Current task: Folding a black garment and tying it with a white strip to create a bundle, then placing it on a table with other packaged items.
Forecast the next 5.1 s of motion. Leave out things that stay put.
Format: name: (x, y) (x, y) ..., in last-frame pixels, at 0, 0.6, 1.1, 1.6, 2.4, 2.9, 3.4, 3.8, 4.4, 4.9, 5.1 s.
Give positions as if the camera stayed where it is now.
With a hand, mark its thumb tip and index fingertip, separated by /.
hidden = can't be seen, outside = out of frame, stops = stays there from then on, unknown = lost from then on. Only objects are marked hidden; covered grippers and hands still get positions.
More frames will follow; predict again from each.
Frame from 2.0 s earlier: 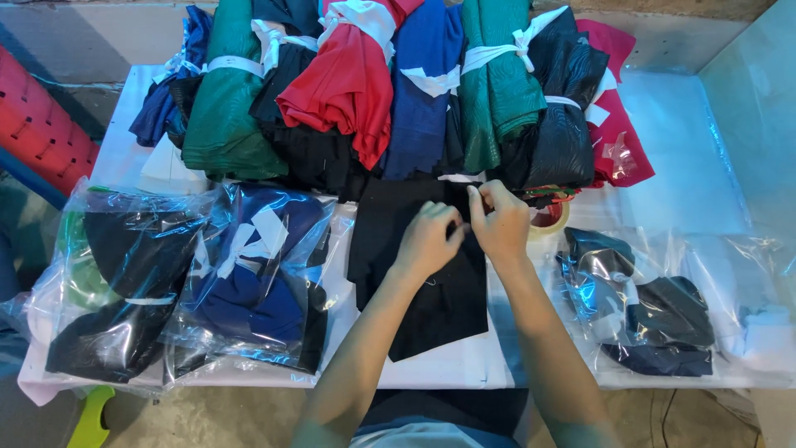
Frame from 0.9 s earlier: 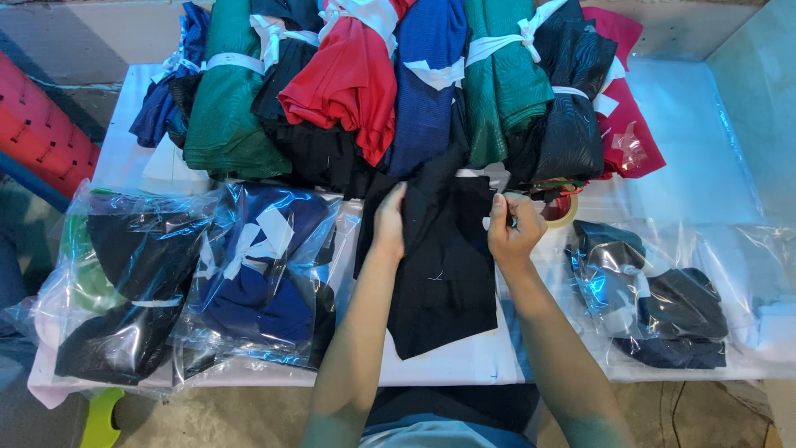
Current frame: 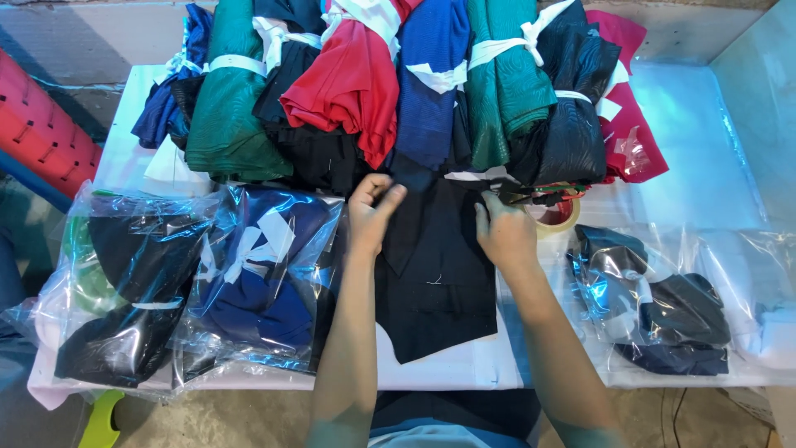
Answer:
left hand: (402, 186)/(393, 182) (462, 222)/(471, 210) (465, 218)/(470, 196) (446, 196)/(456, 186) (424, 192)/(425, 187) (402, 186)/(403, 186) (411, 191)/(414, 187) (415, 192)/(421, 185) stops
right hand: (480, 203)/(485, 197) (489, 204)/(492, 201) (481, 200)/(480, 199) (482, 196)/(485, 187) (472, 189)/(464, 178) (473, 209)/(480, 201) (473, 203)/(473, 202) (474, 196)/(476, 194) (480, 195)/(471, 189) (474, 198)/(468, 184) (457, 196)/(449, 179)

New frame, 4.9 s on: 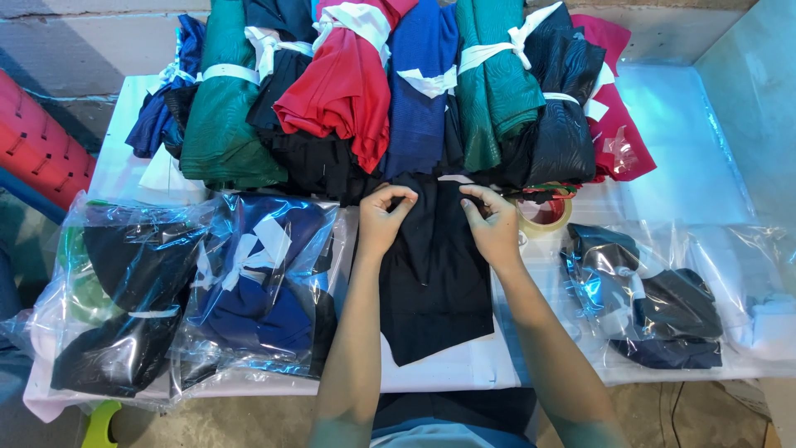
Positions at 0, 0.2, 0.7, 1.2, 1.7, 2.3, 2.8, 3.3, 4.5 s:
left hand: (415, 195)/(416, 195) (410, 195)/(417, 190) (407, 201)/(409, 187) (397, 201)/(412, 193) (408, 212)/(416, 180) (404, 224)/(418, 184) (408, 203)/(418, 191) (391, 197)/(408, 188) (397, 197)/(401, 189)
right hand: (468, 200)/(461, 187) (451, 199)/(443, 182) (449, 198)/(436, 174) (448, 213)/(451, 209) (420, 250)/(429, 251) (444, 259)/(428, 252) (472, 214)/(482, 207) (473, 206)/(476, 207) (411, 254)/(407, 225)

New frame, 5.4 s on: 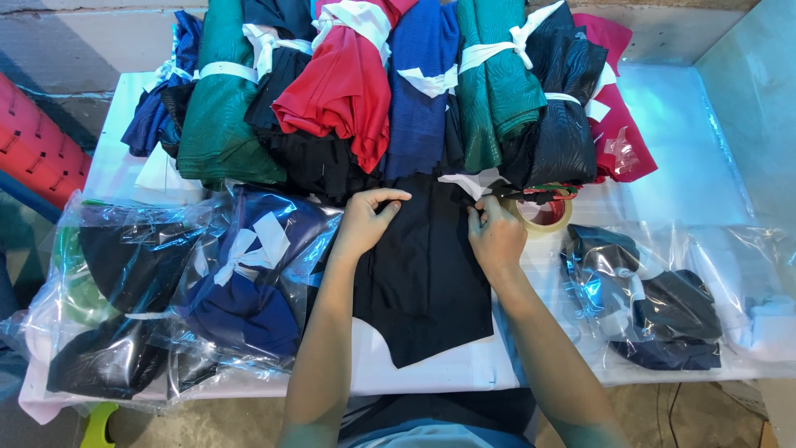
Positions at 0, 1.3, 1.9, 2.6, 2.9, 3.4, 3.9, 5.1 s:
black garment fabric: (424, 271) (424, 278) (419, 273) (412, 266) (410, 265) (429, 273) (430, 280) (470, 256)
left hand: (397, 201)/(411, 195) (453, 240)/(462, 216) (413, 200)/(391, 195) (349, 191)/(354, 178) (355, 191)/(358, 171) (454, 251)/(467, 228) (458, 269)/(481, 239) (429, 223)/(426, 223)
right hand: (474, 211)/(480, 209) (467, 205)/(459, 191) (424, 238)/(420, 230) (449, 209)/(449, 194) (451, 208)/(451, 193) (458, 205)/(440, 222) (449, 232)/(443, 222) (502, 238)/(481, 204)

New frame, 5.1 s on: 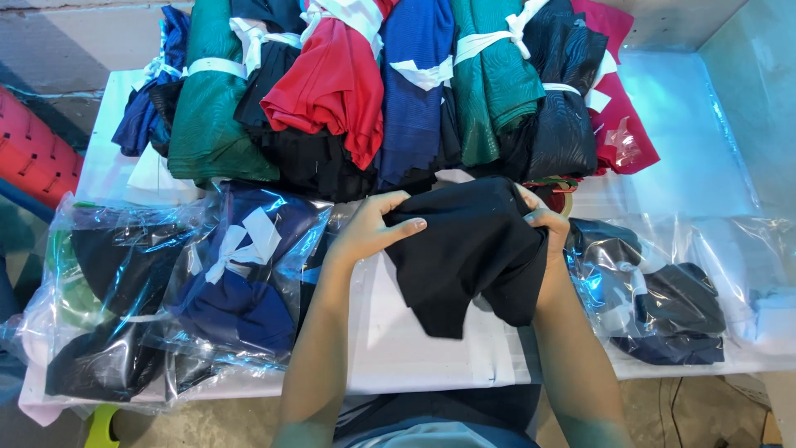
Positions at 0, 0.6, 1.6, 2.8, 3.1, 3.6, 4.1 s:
black garment fabric: (468, 251) (457, 264) (442, 250) (428, 239) (451, 186) (442, 211) (454, 203)
left hand: (424, 219)/(422, 219) (432, 213)/(446, 198) (427, 208)/(433, 215) (420, 181)/(410, 203) (422, 157)/(422, 177) (440, 167)/(447, 179) (454, 208)/(441, 174)
right hand: (501, 233)/(479, 198) (486, 264)/(452, 211) (451, 241)/(446, 212) (444, 235)/(428, 231) (484, 217)/(475, 220) (482, 202)/(461, 209) (494, 192)/(484, 204)

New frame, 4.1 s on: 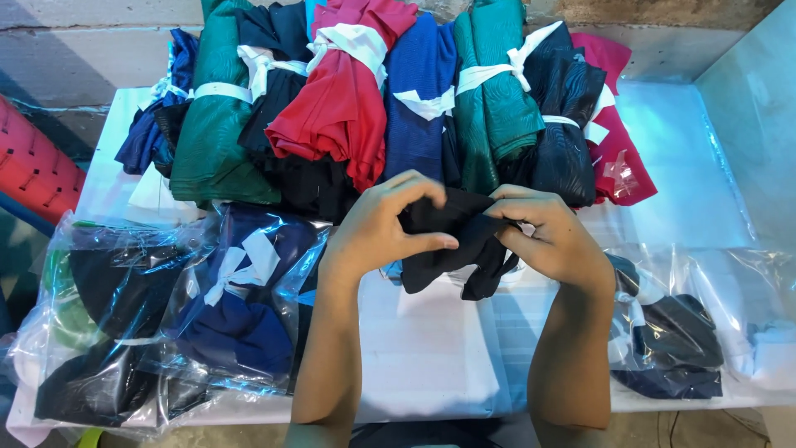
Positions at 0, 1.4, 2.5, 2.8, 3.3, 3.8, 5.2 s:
black garment fabric: (454, 236) (436, 217) (465, 223) (464, 219) (430, 254) (419, 261) (420, 278)
left hand: (454, 242)/(442, 208) (378, 183)/(358, 207) (450, 203)/(479, 166) (487, 221)/(481, 175) (416, 208)/(424, 199) (389, 225)/(406, 195) (436, 216)/(436, 233)
right hand: (494, 226)/(484, 238) (515, 221)/(523, 237) (525, 169)/(497, 160) (514, 178)/(491, 156) (472, 259)/(466, 193) (467, 255)/(450, 256) (443, 226)/(434, 220)

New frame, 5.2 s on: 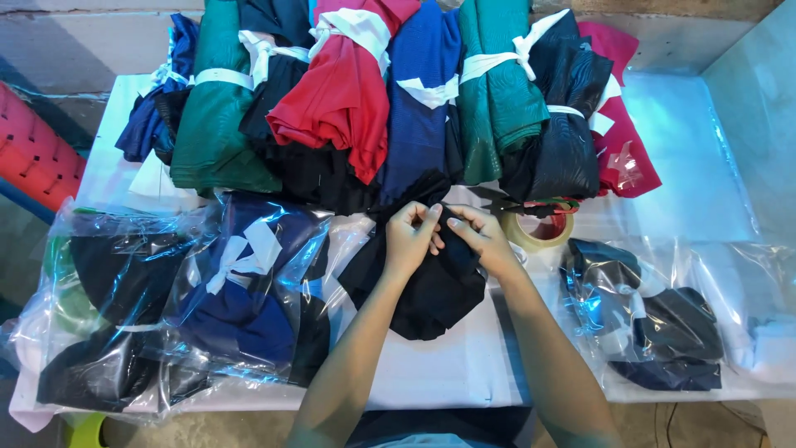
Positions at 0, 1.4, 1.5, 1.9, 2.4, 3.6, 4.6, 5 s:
left hand: (437, 206)/(436, 223) (403, 204)/(402, 199) (415, 206)/(408, 213) (430, 210)/(440, 217) (439, 206)/(443, 220) (438, 208)/(444, 217) (418, 213)/(441, 212) (441, 211)/(442, 213)
right hand: (444, 216)/(435, 210) (464, 198)/(461, 207) (465, 199)/(462, 206) (446, 213)/(441, 212) (439, 218)/(441, 214) (446, 223)/(449, 194) (470, 205)/(472, 197) (446, 218)/(458, 198)

